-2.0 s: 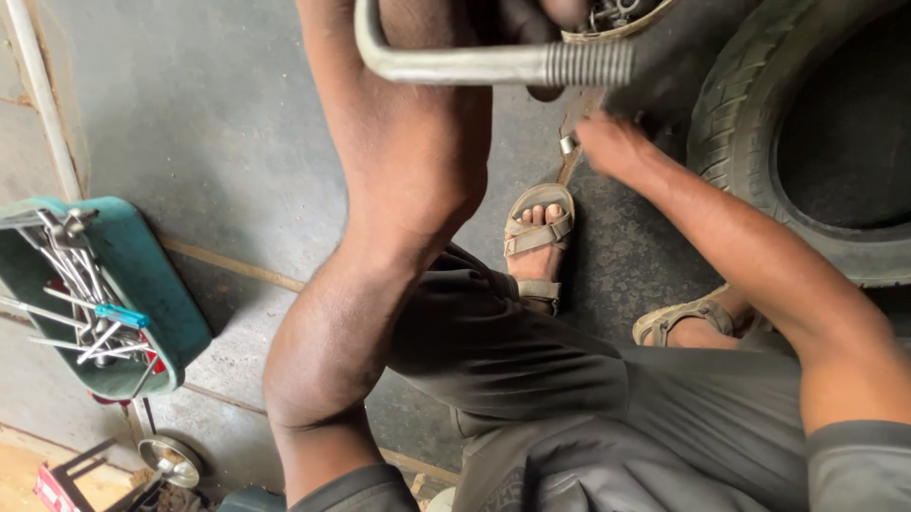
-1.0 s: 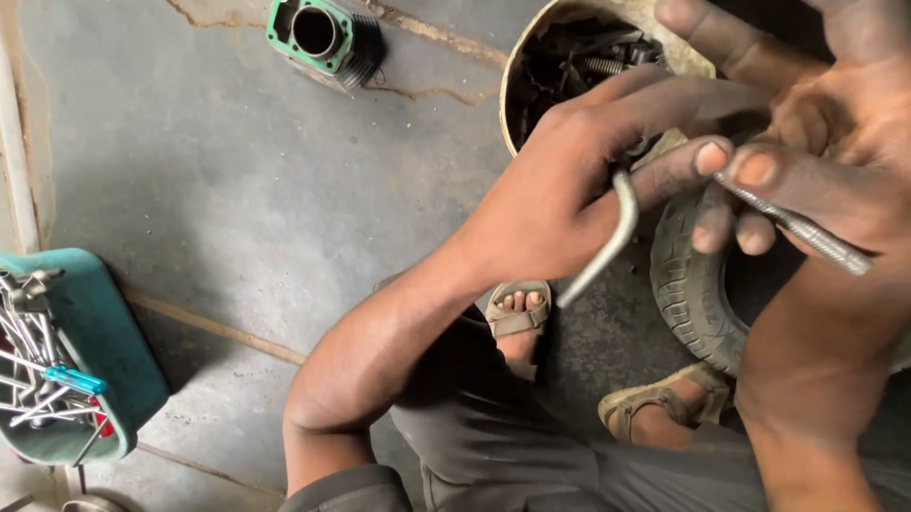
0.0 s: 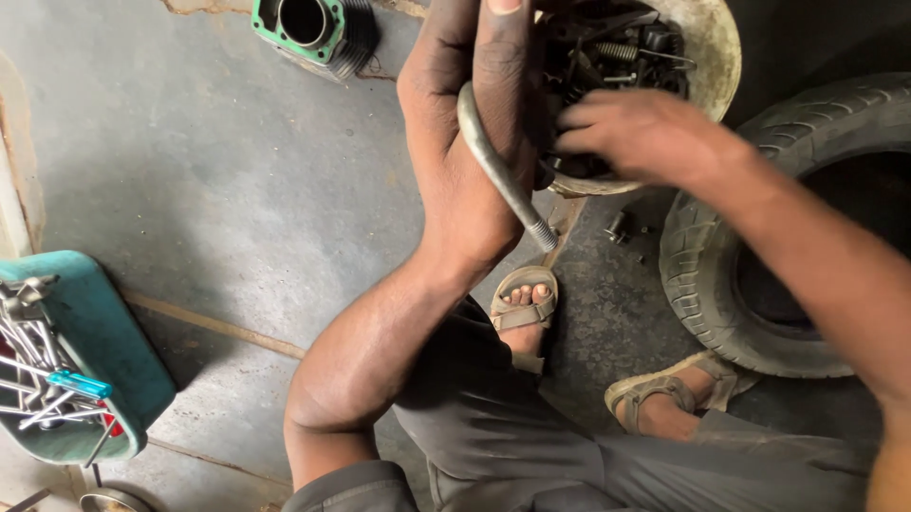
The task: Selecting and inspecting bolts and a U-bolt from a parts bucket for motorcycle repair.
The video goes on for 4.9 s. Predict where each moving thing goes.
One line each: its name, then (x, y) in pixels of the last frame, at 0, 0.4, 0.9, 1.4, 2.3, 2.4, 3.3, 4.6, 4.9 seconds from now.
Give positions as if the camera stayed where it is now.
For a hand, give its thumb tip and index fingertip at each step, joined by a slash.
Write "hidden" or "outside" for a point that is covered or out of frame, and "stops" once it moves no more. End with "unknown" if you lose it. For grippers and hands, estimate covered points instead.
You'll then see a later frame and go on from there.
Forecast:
bent steel rod with threaded ends (U-bolt): (471, 121) (472, 119) (443, 113) (491, 98) (529, 77) (520, 78) (590, 40) outside outside
left hand: (500, 12)/(545, 29) (502, 6)/(547, 43) (471, 1)/(524, 42) (534, 2)/(568, 27) (579, 3)/(595, 38) (571, 5)/(579, 44) outside/(611, 49) outside outside
right hand: (618, 140)/(563, 139) (605, 88)/(581, 80) (672, 87)/(625, 74) (522, 76)/(528, 40) (561, 20)/(575, 4) (568, 17)/(582, 6) (525, 23)/(523, 16) outside outside

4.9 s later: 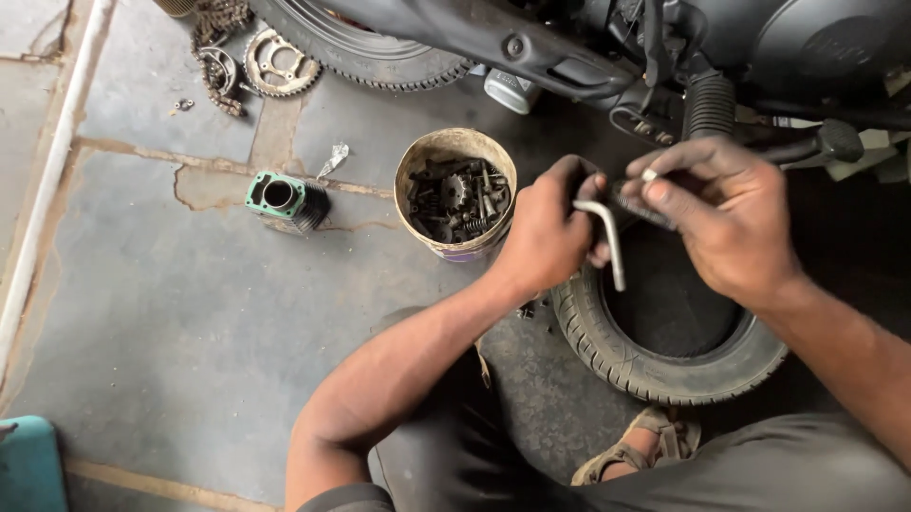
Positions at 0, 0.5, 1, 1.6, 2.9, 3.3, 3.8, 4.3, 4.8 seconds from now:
bent steel rod with threaded ends (U-bolt): (598, 209) (578, 258) (567, 278) (544, 354) (548, 331) (545, 326) (541, 324) (541, 326) (561, 366)
small steel hex nut: (651, 175) (690, 169) (703, 187) (706, 333) (690, 301) (678, 295) (682, 297) (680, 295) (712, 328)
left hand: (595, 177)/(597, 183) (627, 235)/(620, 239) (620, 237)/(595, 264) (599, 313)/(567, 363) (596, 284)/(571, 335) (591, 279)/(567, 330) (588, 277)/(565, 333) (590, 280)/(566, 334) (622, 345)/(601, 362)
right hand: (654, 185)/(654, 167) (690, 184)/(704, 176) (717, 197)/(716, 178) (702, 342)/(704, 318) (689, 306)/(691, 289) (682, 290)/(681, 279) (677, 294)/(681, 277) (675, 291)/(679, 276) (705, 330)/(704, 311)

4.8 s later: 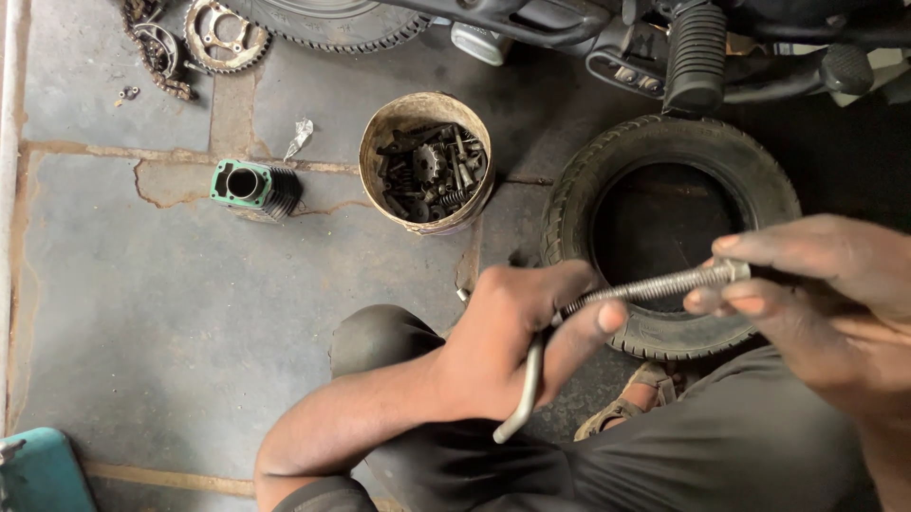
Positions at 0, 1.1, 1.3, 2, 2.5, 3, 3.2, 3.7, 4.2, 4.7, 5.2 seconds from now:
small steel hex nut: (736, 270) (729, 280) (725, 280) (753, 253) (731, 254) (718, 258) (726, 261) (722, 260) (726, 265) stops
left hand: (618, 306)/(592, 324) (613, 299)/(600, 295) (613, 299)/(599, 296) (612, 289)/(590, 292) (614, 291)/(584, 295) (613, 295)/(590, 297) (612, 292)/(588, 296) (611, 291)/(589, 294) (613, 296)/(590, 295) (612, 301)/(586, 302) (614, 303)/(583, 305)
right hand: (725, 273)/(725, 249) (726, 264)/(725, 254) (724, 264)/(720, 254) (745, 261)/(750, 235) (726, 255)/(731, 236) (733, 261)/(735, 250) (732, 264)/(743, 259) (729, 256)/(744, 255) (727, 267)/(738, 255) (728, 268)/(736, 253) (725, 275)/(723, 252)

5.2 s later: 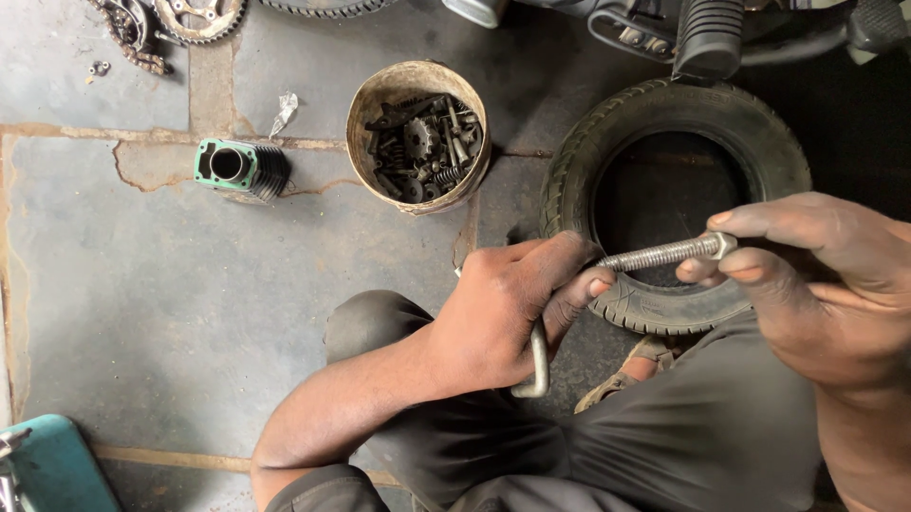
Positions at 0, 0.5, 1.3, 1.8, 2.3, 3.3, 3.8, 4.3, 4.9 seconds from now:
left hand: (608, 284)/(575, 285) (608, 283)/(576, 285) (609, 287)/(589, 278) (608, 289)/(592, 277) (608, 292)/(591, 278) (609, 294)/(596, 276) (611, 272)/(612, 254) (604, 273)/(605, 252) (604, 274)/(598, 257)
right hand: (726, 251)/(724, 226) (722, 244)/(730, 227) (720, 242)/(730, 217) (723, 248)/(731, 234) (725, 246)/(738, 238) (737, 244)/(743, 226) (724, 239)/(734, 220) (718, 238)/(742, 213) (714, 227)/(737, 219)

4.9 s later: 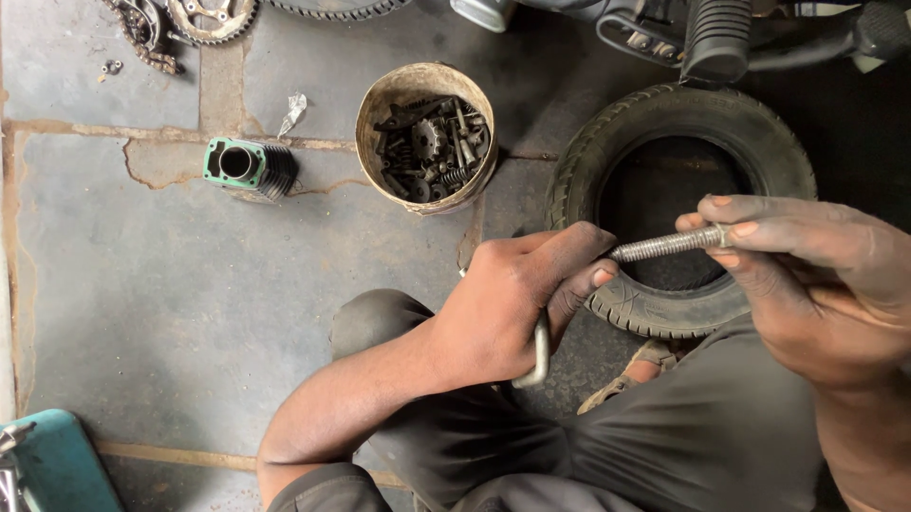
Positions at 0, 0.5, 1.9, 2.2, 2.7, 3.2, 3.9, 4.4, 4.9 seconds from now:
bent steel rod with threaded ends (U-bolt): (541, 316) (542, 317) (547, 332) stops
small steel hex nut: (723, 235) (718, 245) (731, 266) (727, 256) (727, 251) (729, 251) (726, 254) (718, 248) (720, 237)
left hand: (610, 276)/(604, 258) (608, 278)/(603, 261) (618, 302)/(613, 270) (616, 298)/(609, 266) (612, 294)/(605, 263) (615, 296)/(607, 265) (613, 297)/(603, 268) (614, 293)/(605, 266) (617, 291)/(606, 262)
right hand: (719, 231)/(743, 224) (720, 228)/(735, 229) (738, 247)/(714, 270) (725, 257)/(711, 245) (710, 256)/(722, 231) (734, 251)/(726, 232) (725, 255)/(727, 236) (723, 256)/(736, 243) (713, 237)/(740, 218)

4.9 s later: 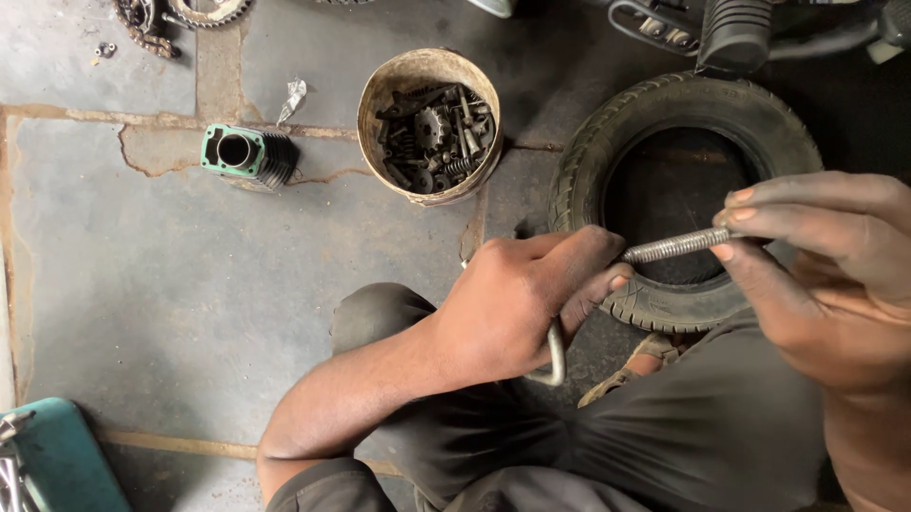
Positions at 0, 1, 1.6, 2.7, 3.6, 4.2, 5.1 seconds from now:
bent steel rod with threaded ends (U-bolt): (555, 324) (549, 309) (545, 300) (544, 307) (540, 305) (543, 306) (539, 318)
small steel hex nut: (730, 230) (725, 228) (708, 225) (719, 227) (708, 222) (717, 218) (725, 243)
left hand: (623, 286)/(612, 256) (616, 272)/(606, 249) (612, 261)/(595, 251) (612, 260)/(599, 255) (607, 258)/(592, 250) (610, 258)/(596, 250) (610, 282)/(599, 279)
right hand: (722, 230)/(752, 211) (727, 230)/(731, 209) (711, 228)/(721, 215) (718, 230)/(719, 206) (712, 228)/(718, 212) (717, 223)/(722, 198) (714, 251)/(729, 245)

